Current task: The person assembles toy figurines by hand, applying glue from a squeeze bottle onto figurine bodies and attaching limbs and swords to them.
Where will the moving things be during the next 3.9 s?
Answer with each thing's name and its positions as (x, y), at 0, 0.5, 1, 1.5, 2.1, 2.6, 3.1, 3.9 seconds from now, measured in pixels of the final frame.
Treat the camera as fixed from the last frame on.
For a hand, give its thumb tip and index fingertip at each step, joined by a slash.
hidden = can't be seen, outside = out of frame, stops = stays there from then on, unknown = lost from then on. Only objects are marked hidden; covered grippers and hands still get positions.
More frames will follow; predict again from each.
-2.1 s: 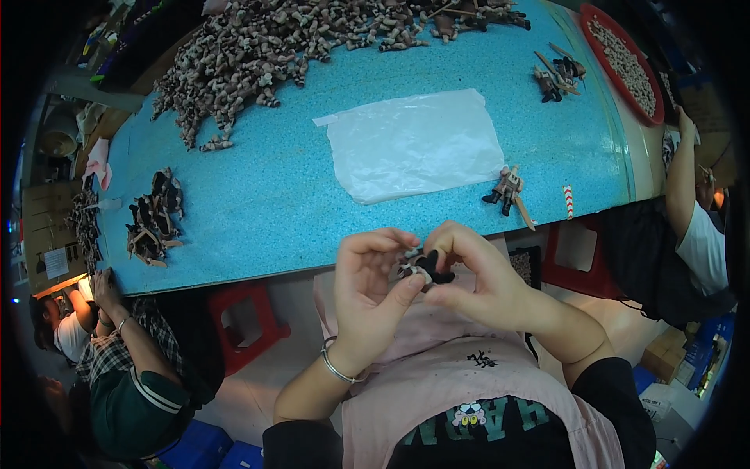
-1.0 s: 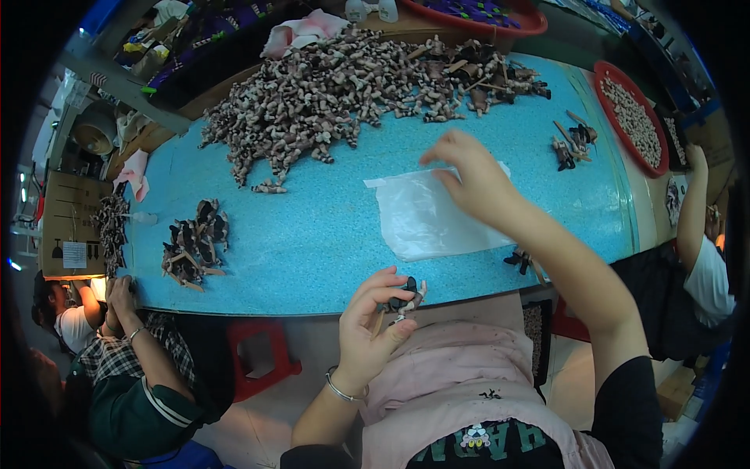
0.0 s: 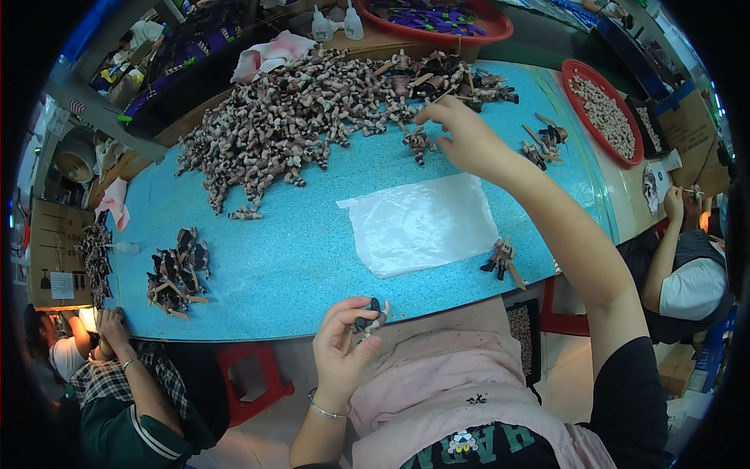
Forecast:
toy figurine with sword: (369, 319) (367, 318) (367, 316) (371, 315) (266, 282) (184, 254) (178, 254) (178, 254)
toy figurine with sword: (500, 258) (500, 258) (500, 258) (500, 258) (500, 258) (500, 258) (503, 267) (459, 319)
small figurine arm pieces: (418, 142) (470, 156) (462, 164) (432, 211) (475, 205) (526, 222) (534, 250) (449, 318)
left hand: (384, 338)/(372, 313) (384, 336)/(372, 311) (387, 333)/(373, 311) (390, 333)/(376, 308) (278, 296)/(259, 282) (213, 259)/(196, 241) (482, 279)/(506, 242) (460, 342)/(446, 293)
right hand: (438, 137)/(428, 129) (478, 154)/(463, 141) (464, 171)/(463, 155) (435, 217)/(429, 209) (475, 207)/(470, 201) (532, 212)/(512, 209) (545, 251)/(530, 246) (467, 332)/(457, 315)

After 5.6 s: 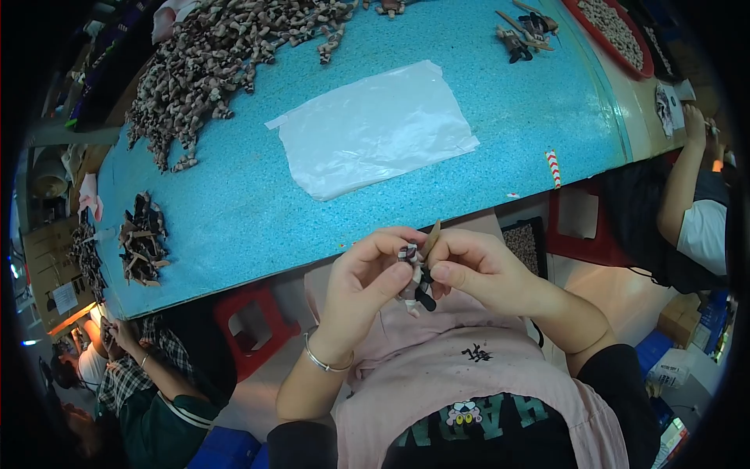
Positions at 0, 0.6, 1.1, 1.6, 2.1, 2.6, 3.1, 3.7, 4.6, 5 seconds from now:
toy figurine with sword: (142, 225) (142, 225) (142, 225) (142, 225) (142, 225) (123, 211) (130, 244) (133, 209) hidden hidden
toy figurine with sword: (416, 277) (401, 267) (394, 272) (263, 285) (227, 305) (227, 310) (223, 309) (202, 303) (137, 240) hidden
left hand: (407, 268)/(411, 253) (410, 292)/(387, 236) (415, 301)/(402, 260) (297, 304)/(275, 274) (252, 320)/(236, 296) (252, 323)/(234, 301) (246, 324)/(232, 302) (224, 314)/(209, 293) (185, 250)/(146, 236) (148, 218)/(121, 212)
right hand: (431, 272)/(437, 280) (417, 296)/(417, 258) (411, 289)/(387, 250) (341, 224)/(305, 208) (146, 228)/(121, 224) (106, 211)/(115, 206) (109, 239)/(127, 239) (132, 224)/(118, 195) (319, 273)/(299, 260) (379, 268)/(365, 255)

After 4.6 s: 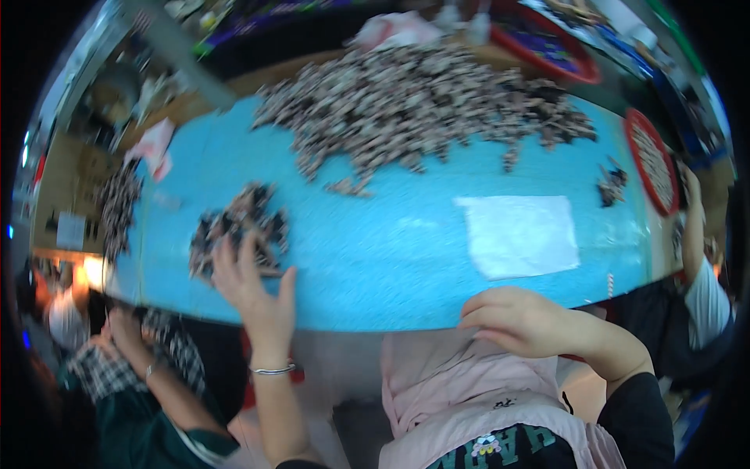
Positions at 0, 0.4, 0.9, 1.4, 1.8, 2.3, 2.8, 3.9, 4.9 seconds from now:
toy figurine with sword: (606, 194) (606, 194) (606, 194) (603, 218) (536, 303) (502, 299) (516, 287) stops
toy figurine with sword: (615, 185) (615, 185) (615, 185) (611, 211) (607, 241) (591, 265) (533, 284) stops
toy figurine with sword: (620, 177) (620, 177) (620, 177) (620, 177) (620, 177) (620, 177) (620, 177) (579, 272) (552, 287)
toy figurine with sword: hidden hidden hidden hidden hidden hidden hidden (467, 237) (445, 301)
left hand: (288, 272)/(252, 236) (235, 214)/(205, 189) (443, 186)/(447, 147) (587, 222)/(590, 215) (522, 324)/(535, 292) (489, 321)/(500, 282) (500, 315)/(509, 274) (471, 251)/(481, 226) (430, 324)/(460, 281)
right hand: (481, 334)/(468, 322) (519, 337)/(511, 326) (624, 212)/(621, 196) (607, 216)/(613, 201) (604, 257)/(609, 227) (582, 290)/(586, 254) (540, 298)/(545, 266) (576, 294)/(589, 270) (548, 314)/(567, 300)

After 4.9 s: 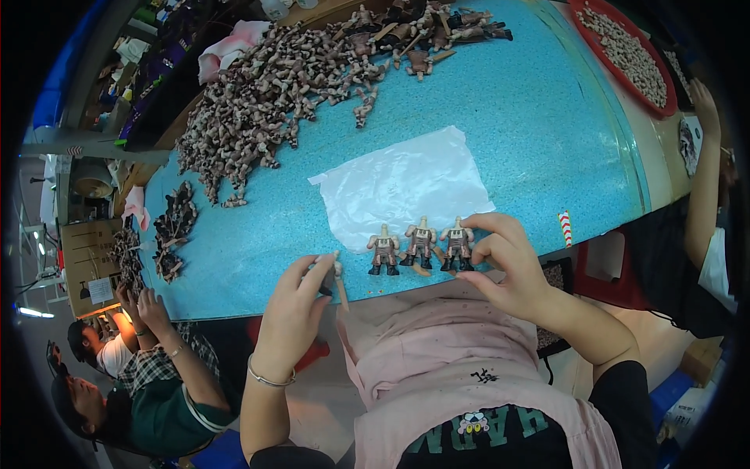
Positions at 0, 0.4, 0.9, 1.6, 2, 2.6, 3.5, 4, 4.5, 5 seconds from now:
toy figurine with sword: (421, 243) (421, 243) (412, 256) (420, 249) stops
toy figurine with sword: (329, 276) (347, 254) (377, 265) (350, 258) stops
toy figurine with sword: hidden hidden hidden hidden (324, 39) (289, 256) (318, 264) stops
toy figurine with sword: hidden hidden hidden hidden (507, 34) (545, 173) (498, 241) (488, 235) stops
left hand: (322, 299)/(331, 256) (340, 281)/(339, 246) (389, 286)/(391, 240) (376, 52)/(359, 28) (341, 47)/(319, 27) (295, 276)/(272, 251) (325, 292)/(317, 247) (327, 293)/(307, 250) (273, 264)/(268, 253) (279, 264)/(272, 252)
right hand: (467, 277)/(482, 260) (461, 277)/(469, 248) (432, 281)/(410, 250) (477, 45)/(464, 32) (504, 36)/(497, 23) (550, 197)/(541, 166) (511, 268)/(487, 224) (505, 249)/(488, 204) (329, 8)/outside outside

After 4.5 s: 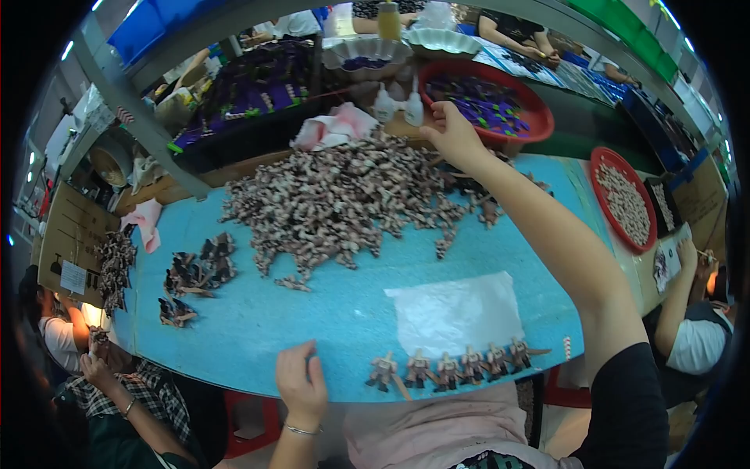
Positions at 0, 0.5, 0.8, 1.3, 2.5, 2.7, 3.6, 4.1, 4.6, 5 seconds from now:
glue squeeze bottle: (414, 109) (430, 109) (486, 275) (463, 387) (429, 389) (434, 389) (483, 383) (483, 383) (483, 384) (514, 381)
left hand: (315, 360)/(310, 348) (321, 361)/(318, 349) (305, 358)/(307, 350) (304, 360)/(308, 354) (297, 360)/(301, 352) (297, 360)/(301, 352) (291, 360)/(295, 351) (290, 359)/(293, 350) stops
right hand: (421, 131)/(430, 109) (418, 106)/(426, 102) (505, 256)/(490, 234) (464, 371)/(474, 361) (419, 391)/(425, 377) (423, 392)/(429, 376) (466, 384)/(475, 373) (462, 385)/(470, 373) (458, 389)/(466, 378) (492, 392)/(499, 376)

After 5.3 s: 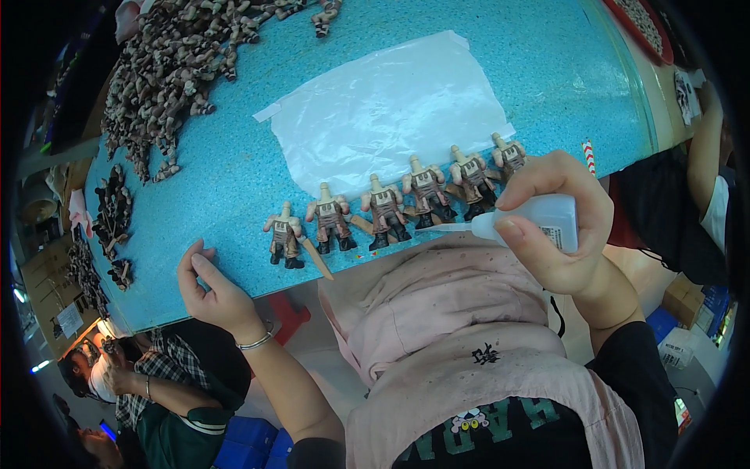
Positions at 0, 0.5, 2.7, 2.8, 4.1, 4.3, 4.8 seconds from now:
glue squeeze bottle: (517, 226) (524, 224) (566, 215) (568, 216) (605, 211) (614, 210) (637, 206)

